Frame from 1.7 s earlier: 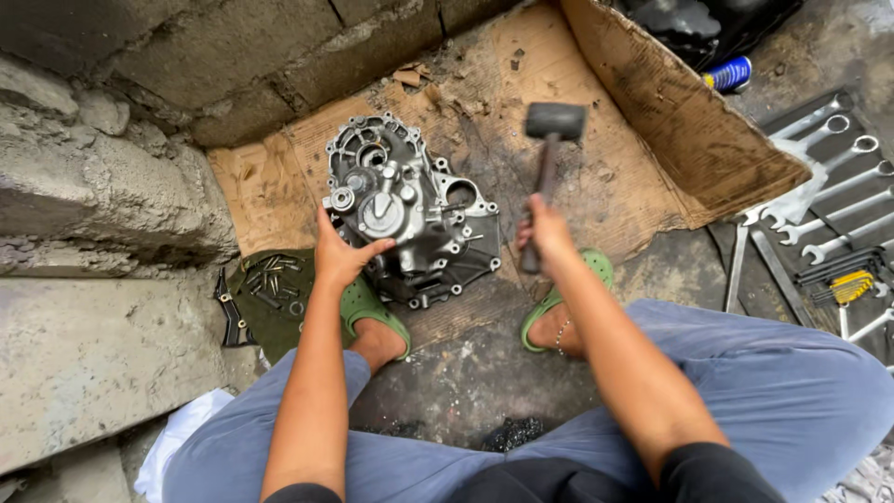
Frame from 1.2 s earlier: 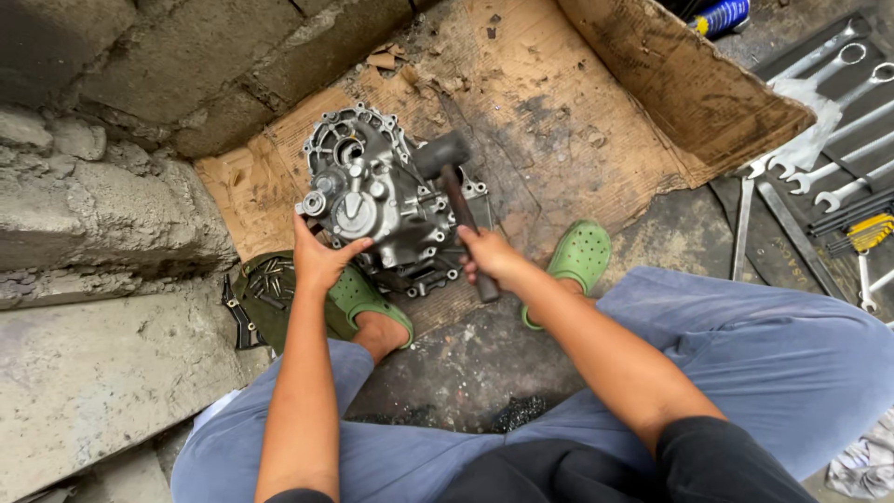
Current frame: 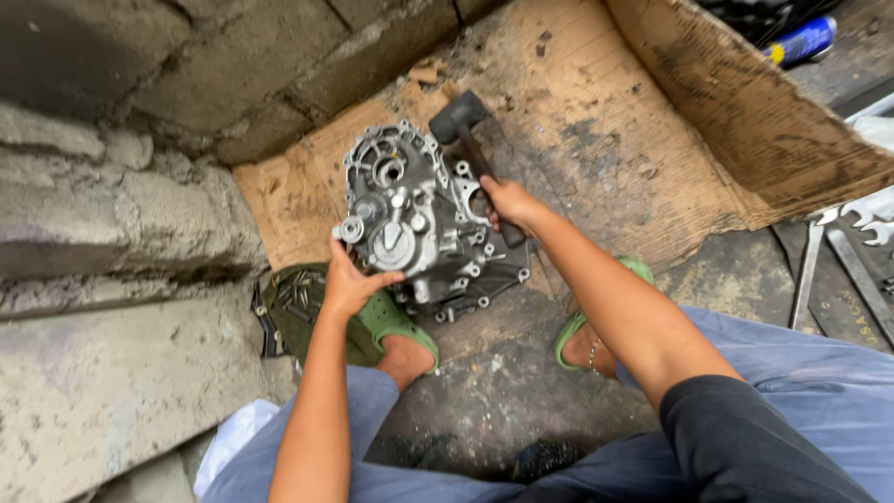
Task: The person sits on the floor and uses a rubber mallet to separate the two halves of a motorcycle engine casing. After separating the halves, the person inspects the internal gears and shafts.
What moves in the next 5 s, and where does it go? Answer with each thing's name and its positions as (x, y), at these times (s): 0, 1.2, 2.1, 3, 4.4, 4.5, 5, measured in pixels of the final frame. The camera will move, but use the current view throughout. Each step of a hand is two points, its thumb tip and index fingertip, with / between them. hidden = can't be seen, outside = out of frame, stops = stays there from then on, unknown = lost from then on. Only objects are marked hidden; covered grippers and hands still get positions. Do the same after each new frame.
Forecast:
black rubber mallet: (474, 154) (473, 91) (465, 109) (442, 237) (501, 312) (499, 314) (520, 317)
left hand: (403, 274)/(347, 221) (404, 273)/(348, 213) (415, 275)/(354, 218) (430, 258)/(358, 205) stops
right hand: (486, 168)/(483, 191) (479, 128)/(503, 137) (488, 159)/(509, 131) (492, 303)/(487, 258) (516, 307)/(510, 298) (529, 306)/(517, 291) (529, 298)/(521, 286)

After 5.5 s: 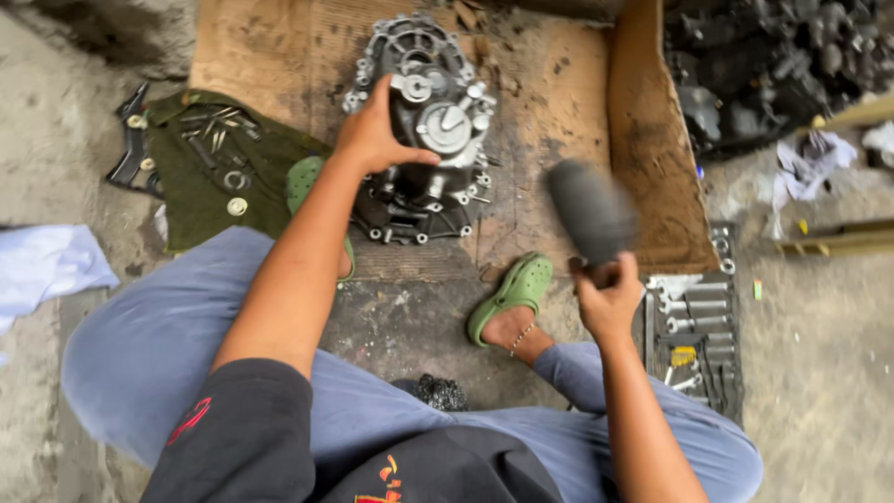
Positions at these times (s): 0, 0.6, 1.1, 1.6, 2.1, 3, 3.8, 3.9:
black rubber mallet: (596, 238) (545, 239) (506, 217) (722, 173) (586, 108) (471, 121) (624, 169) (618, 184)
left hand: (434, 161)/(385, 69) (426, 155)/(375, 64) (425, 159)/(374, 67) (428, 165)/(377, 71) (427, 177)/(378, 71) (433, 174)/(359, 109) (385, 193)/(375, 216) (379, 194)/(369, 216)
right hand: (576, 264)/(594, 255) (489, 244)/(487, 255) (461, 239)/(468, 246) (580, 188)/(591, 195) (549, 176)/(566, 168) (464, 172)/(484, 183) (628, 214)/(654, 202) (621, 225)/(645, 215)

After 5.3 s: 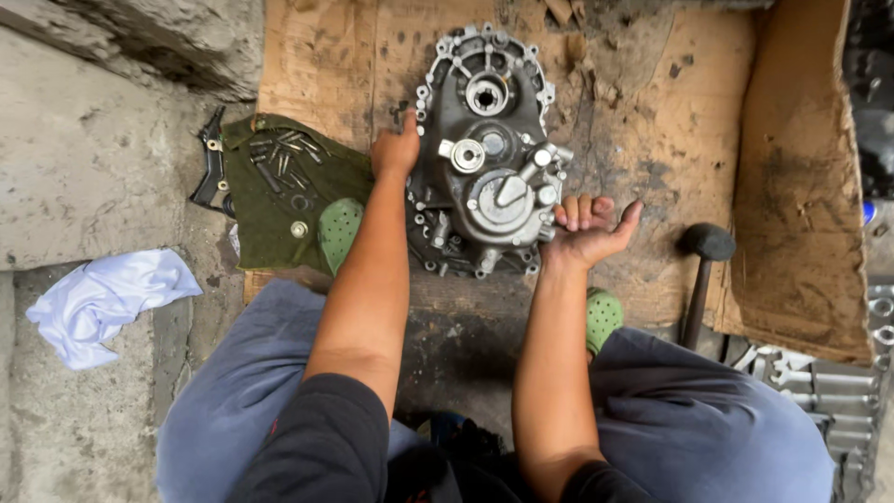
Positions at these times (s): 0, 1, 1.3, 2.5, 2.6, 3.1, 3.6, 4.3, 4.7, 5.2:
domed silver engine casing half with gear shafts: (489, 156) (494, 157) (491, 168) (613, 383) (613, 386) (582, 397) (573, 400) (601, 369) (630, 337) (663, 313)
left hand: (414, 101)/(391, 130) (423, 115)/(408, 141) (400, 134)/(401, 147) (539, 296)/(508, 318) (543, 308)/(514, 336) (522, 330)/(489, 353) (519, 331)/(484, 358) (521, 323)/(525, 326) (539, 285)/(513, 280) (561, 285)/(552, 304)
right hand: (645, 210)/(601, 217) (682, 211)/(638, 236) (716, 236)/(662, 267) (869, 486)/outside (847, 471)/(789, 497) (762, 448)/(727, 471) (746, 432)/(715, 452) (789, 388)/(758, 409) (816, 337)/(783, 355) (816, 279)/(798, 305)

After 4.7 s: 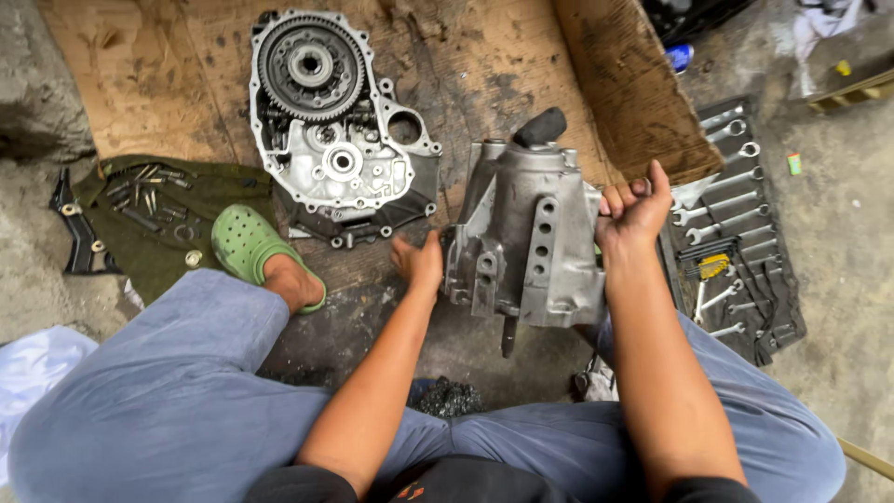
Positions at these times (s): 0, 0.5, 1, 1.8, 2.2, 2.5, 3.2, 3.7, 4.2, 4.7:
domed silver engine casing half with gear shafts: (525, 235) (537, 199) (528, 193) (504, 154) (505, 174) (495, 174) (494, 173) (498, 169) (482, 202) (489, 215)
left hand: (433, 225)/(413, 233) (439, 211)/(442, 231) (437, 209)/(427, 237) (422, 161)/(426, 179) (443, 163)/(428, 191) (433, 174)/(417, 183) (436, 201)/(436, 211) (442, 170)/(419, 186) (428, 207)/(412, 224) (431, 214)/(416, 229)
right hand: (659, 164)/(643, 192) (643, 118)/(639, 146) (625, 111)/(629, 136) (574, 74)/(572, 95) unknown

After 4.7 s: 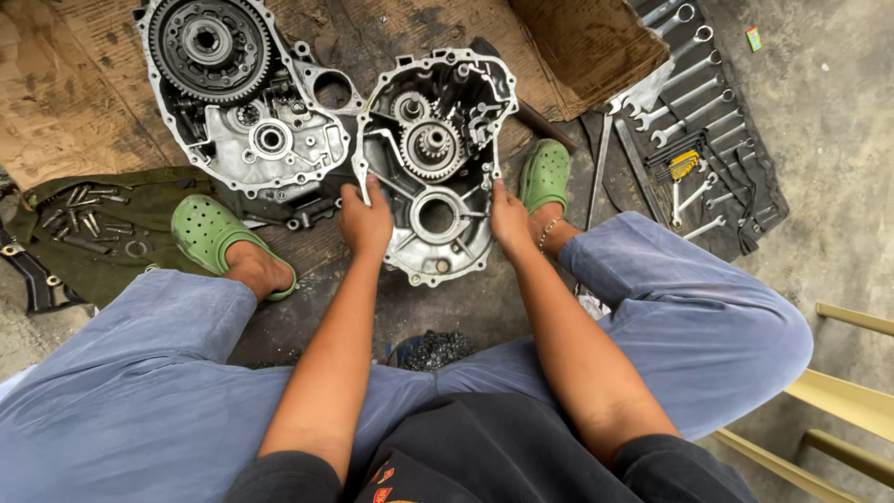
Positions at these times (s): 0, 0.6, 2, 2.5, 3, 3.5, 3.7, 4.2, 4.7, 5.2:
domed silver engine casing half with gear shafts: (434, 162) (432, 167) (431, 162) (432, 167) (443, 171) (456, 190) (468, 201) (491, 209) stops
left hand: (372, 173)/(363, 193) (372, 179)/(352, 188) (428, 181)/(406, 138) (329, 212)/(304, 197) (293, 200)/(261, 164) (253, 184)/(276, 161) (247, 184)/(275, 167) (269, 196)/(283, 173) (305, 201)/(288, 173) (302, 204)/(288, 174)
right hand: (499, 174)/(493, 191) (501, 181)/(490, 204) (491, 180)/(483, 196) (497, 180)/(489, 201) (503, 181)/(495, 208) (515, 202)/(509, 236) (524, 214)/(519, 247) (537, 220)/(524, 236) stops

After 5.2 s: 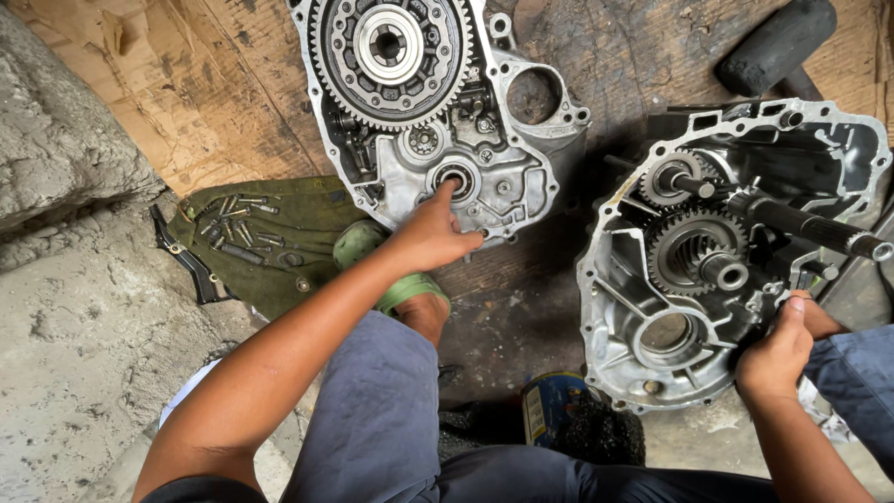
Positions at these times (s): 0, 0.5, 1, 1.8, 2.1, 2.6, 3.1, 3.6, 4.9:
left hand: (476, 239)/(452, 181) (476, 236)/(448, 186) (482, 220)/(460, 178) (477, 231)/(458, 178) (476, 241)/(455, 180) (438, 216)/(454, 174) (467, 233)/(452, 188) (494, 228)/(464, 213) (463, 234)/(453, 188)
right hand: (800, 300)/(760, 294) (801, 300)/(763, 290) (796, 296)/(752, 290) (798, 297)/(753, 292) (800, 297)/(754, 293) (806, 293)/(767, 278) (805, 292)/(768, 274) (810, 290)/(770, 287) (811, 292)/(776, 277)

